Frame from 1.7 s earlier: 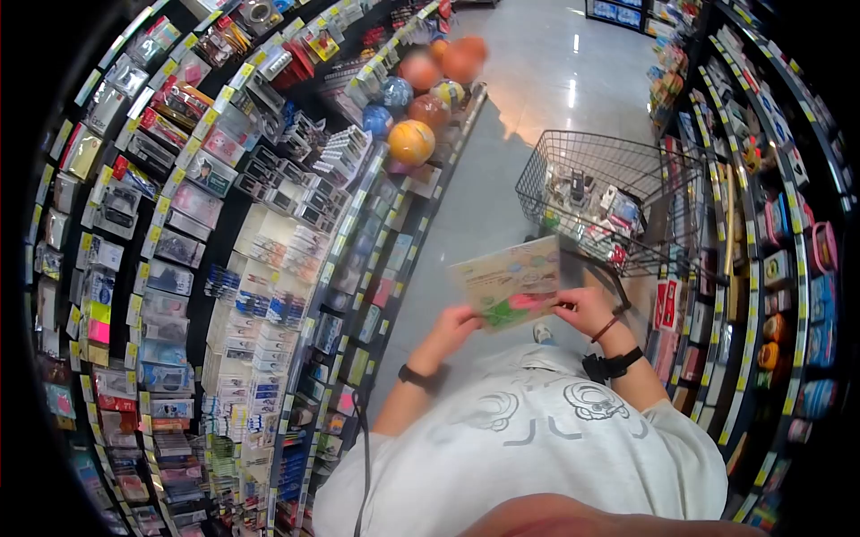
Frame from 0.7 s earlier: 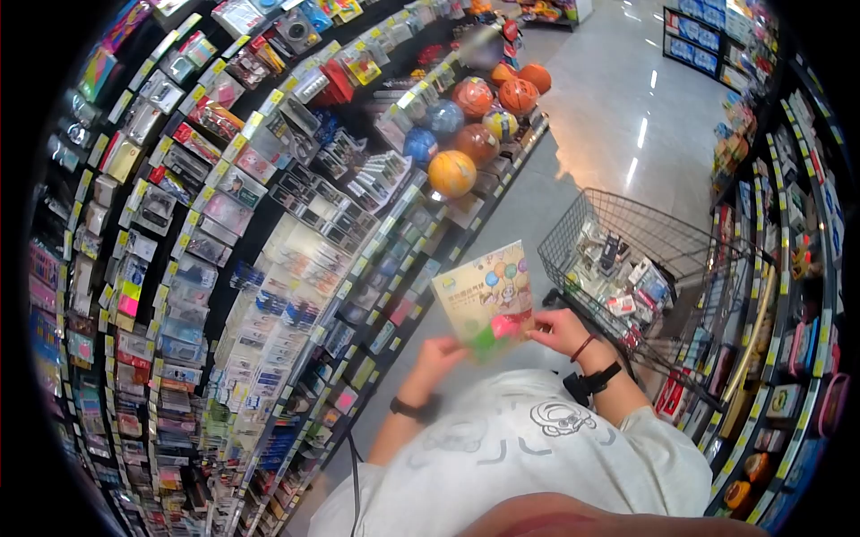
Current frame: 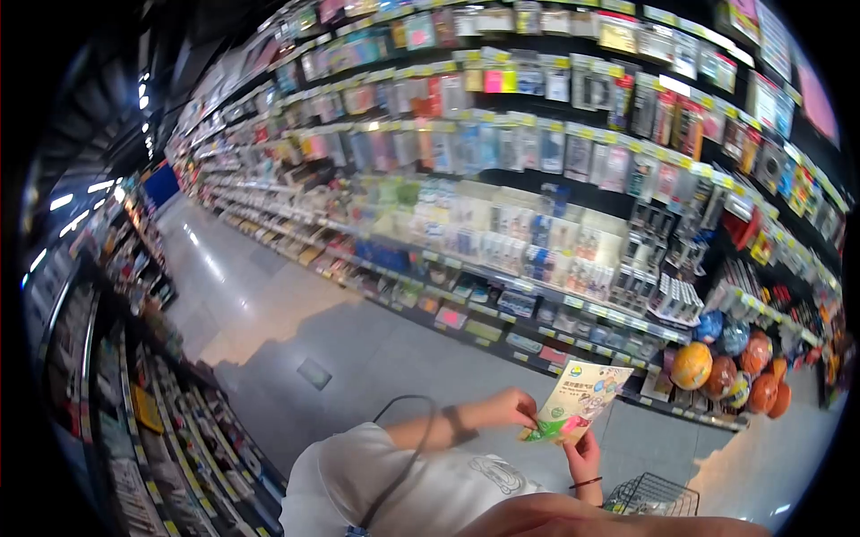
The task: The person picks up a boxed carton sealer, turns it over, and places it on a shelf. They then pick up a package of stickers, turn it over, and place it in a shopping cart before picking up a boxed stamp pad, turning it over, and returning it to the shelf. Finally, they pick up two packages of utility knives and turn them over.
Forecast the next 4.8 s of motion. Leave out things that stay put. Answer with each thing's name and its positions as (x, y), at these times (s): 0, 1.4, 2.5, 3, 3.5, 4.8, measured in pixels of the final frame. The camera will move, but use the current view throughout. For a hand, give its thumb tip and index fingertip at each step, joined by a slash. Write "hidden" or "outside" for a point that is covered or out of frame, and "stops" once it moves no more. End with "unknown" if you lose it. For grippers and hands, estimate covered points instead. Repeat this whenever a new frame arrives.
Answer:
beige sticker package with green and pink contents: (578, 403) (212, 367) (175, 305) (202, 268) (215, 231) (206, 233)
left hand: (532, 427)/(534, 420) (227, 397)/(228, 391) (175, 318)/(176, 315) (195, 279)/(197, 276) (210, 240)/(212, 238) (204, 230)/(206, 229)
right hand: (566, 438)/(573, 425) (222, 375)/(218, 363) (185, 310)/(188, 308) (209, 278)/(209, 275) (215, 237)/(215, 232) (210, 233)/(213, 234)

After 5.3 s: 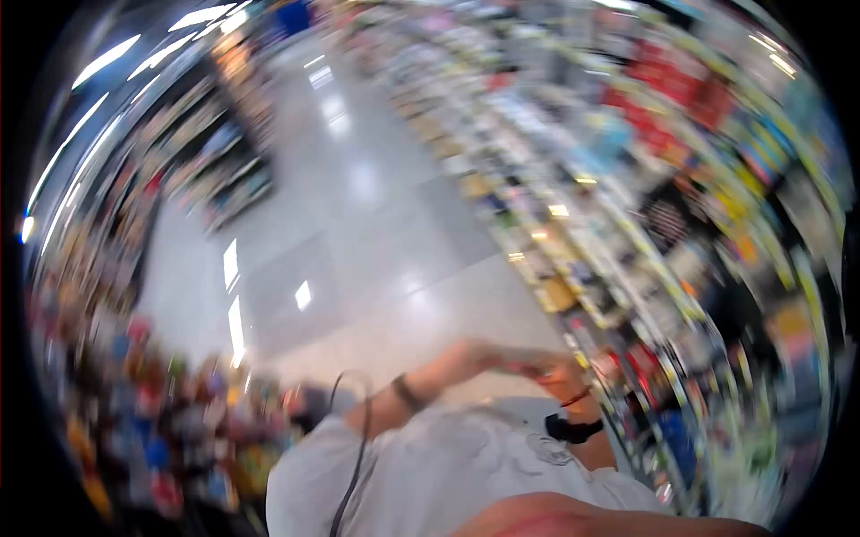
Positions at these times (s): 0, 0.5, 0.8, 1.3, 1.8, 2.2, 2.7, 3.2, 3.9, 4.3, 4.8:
beige sticker package with green and pink contents: (517, 365) (384, 300) (317, 307) (338, 332) (407, 459) outside outside hidden hidden hidden hidden
left hand: (489, 362)/(497, 358) (369, 316)/(372, 304) (306, 318)/(304, 309) (340, 348)/(333, 343) (426, 472)/(415, 480) outside outside outside unknown
right hand: (524, 372)/(526, 363) (396, 295)/(394, 291) (330, 300)/(324, 295) (343, 326)/(338, 328) (400, 411)/(400, 413) (544, 531)/(545, 533) outside unknown

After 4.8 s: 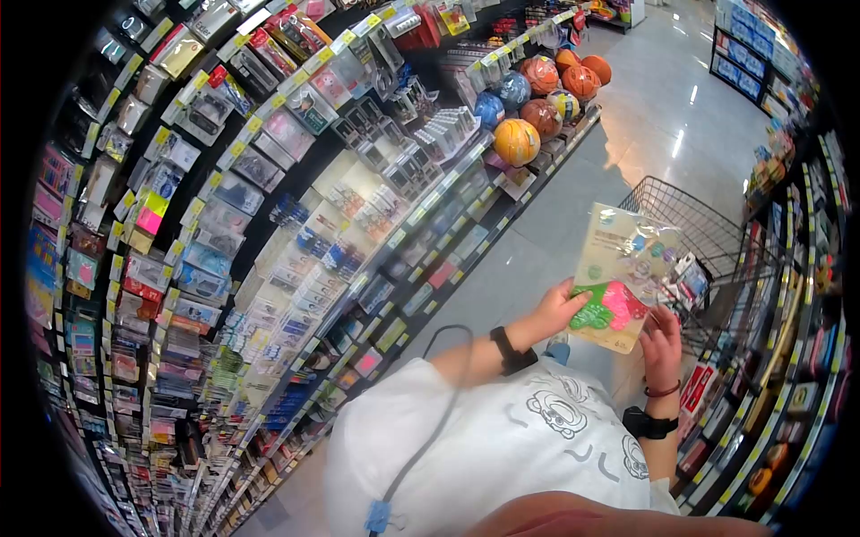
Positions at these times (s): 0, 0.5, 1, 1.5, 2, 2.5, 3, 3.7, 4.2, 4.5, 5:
beige sticker package with green and pink contents: (622, 277) (660, 186) (647, 235) (662, 215) (652, 214) (670, 219) (664, 219) (665, 221) (695, 257) (677, 285) (637, 247)
left hand: (589, 295)/(595, 286) (639, 178)/(642, 175) (650, 212)/(651, 216) (688, 210)/(684, 209) (680, 229)/(672, 220) (703, 234)/(694, 223) (693, 228)/(688, 227) (679, 214)/(680, 224) (710, 236)/(710, 237) (692, 258)/(691, 260) (653, 226)/(653, 228)
right hand: (657, 330)/(660, 307) (687, 231)/(692, 220) (681, 241)/(686, 243) (689, 237)/(684, 229) (687, 234)/(681, 222) (700, 240)/(697, 229) (695, 240)/(705, 238) (709, 240)/(706, 232) (738, 267)/(735, 269) (718, 291)/(714, 291) (689, 291)/(687, 293)

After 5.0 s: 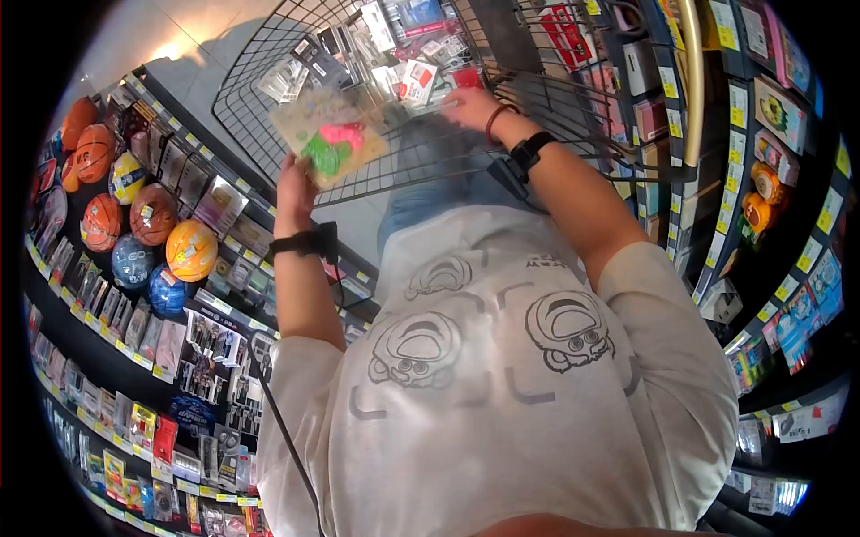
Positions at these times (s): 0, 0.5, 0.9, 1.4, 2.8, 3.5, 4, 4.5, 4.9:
beige sticker package with green and pink contents: (331, 137) (361, 53) (361, 53) (361, 53) hidden hidden hidden hidden hidden
white and red stamp pad box: (417, 82) (417, 82) (416, 82) (424, 85) (611, 304) (557, 439) (508, 487) (532, 478) (691, 505)
left hand: (306, 157)/(307, 143) (285, 123)/(290, 117) (296, 121)/(301, 116) (308, 127)/(312, 120) (552, 273)/(556, 240) (516, 381)/(528, 352) (440, 450)/(475, 409) (481, 477)/(542, 389) (703, 471)/(739, 436)
right hand: (442, 110)/(442, 106) (432, 85)/(450, 76) (416, 86)/(438, 71) (429, 88)/(445, 73) (623, 267)/(629, 215) (567, 387)/(654, 375) (519, 438)/(566, 459) (526, 416)/(578, 451) (680, 455)/(731, 477)

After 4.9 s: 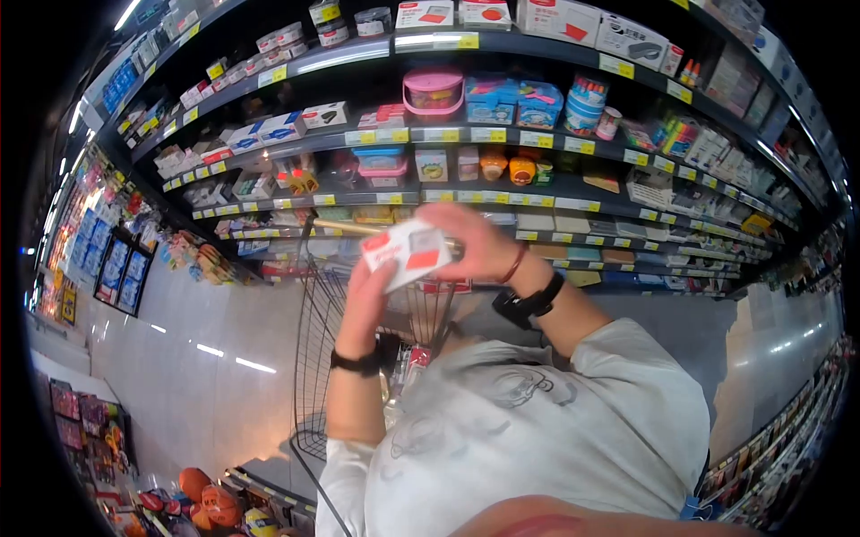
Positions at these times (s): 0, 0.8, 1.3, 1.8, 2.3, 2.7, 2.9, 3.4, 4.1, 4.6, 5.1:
white and red stamp pad box: (407, 254) (465, 57) (430, 10) (427, 8) (427, 6) (428, 8) (432, 8) (435, 7) (432, 7) (437, 7) (425, 6)
left hand: (391, 262)/(395, 239) (452, 59)/(435, 38) (415, 16)/outside (418, 16)/(422, 0) (416, 23)/outside (412, 18)/outside (414, 16)/outside (420, 18)/outside (416, 19)/outside (438, 14)/outside (318, 134)/(303, 109)
right hand: (439, 273)/(424, 215) (487, 78)/(486, 38) (438, 22)/outside (431, 15)/outside (427, 13)/outside (430, 11)/outside outside (435, 1)/(432, 0) outside outside (419, 77)/(412, 66)

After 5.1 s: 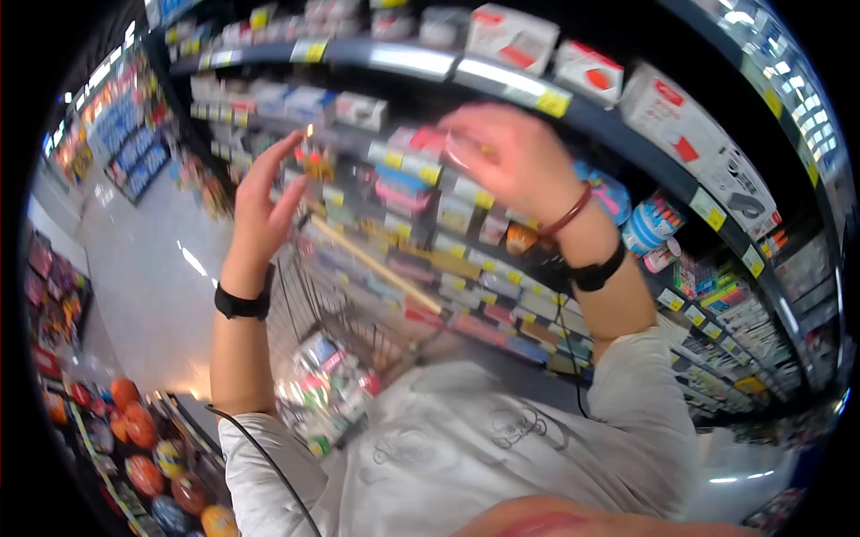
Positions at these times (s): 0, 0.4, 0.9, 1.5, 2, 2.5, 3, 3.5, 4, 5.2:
pair of carded utility knife packages: hidden (352, 403) (352, 403) (345, 404) (267, 382) (238, 465) outside outside outside outside
left hand: (301, 174)/(293, 132) (256, 372)/(263, 371) (324, 411)/(330, 417) (307, 402)/(313, 406) (269, 390)/(272, 380) (246, 480)/(237, 475) outside outside outside outside
right hand: (456, 148)/(454, 125) (322, 329)/(324, 333) (352, 392)/(359, 387) (350, 404)/(353, 396) (286, 388)/(280, 380) (258, 471)/(240, 449) outside outside outside outside

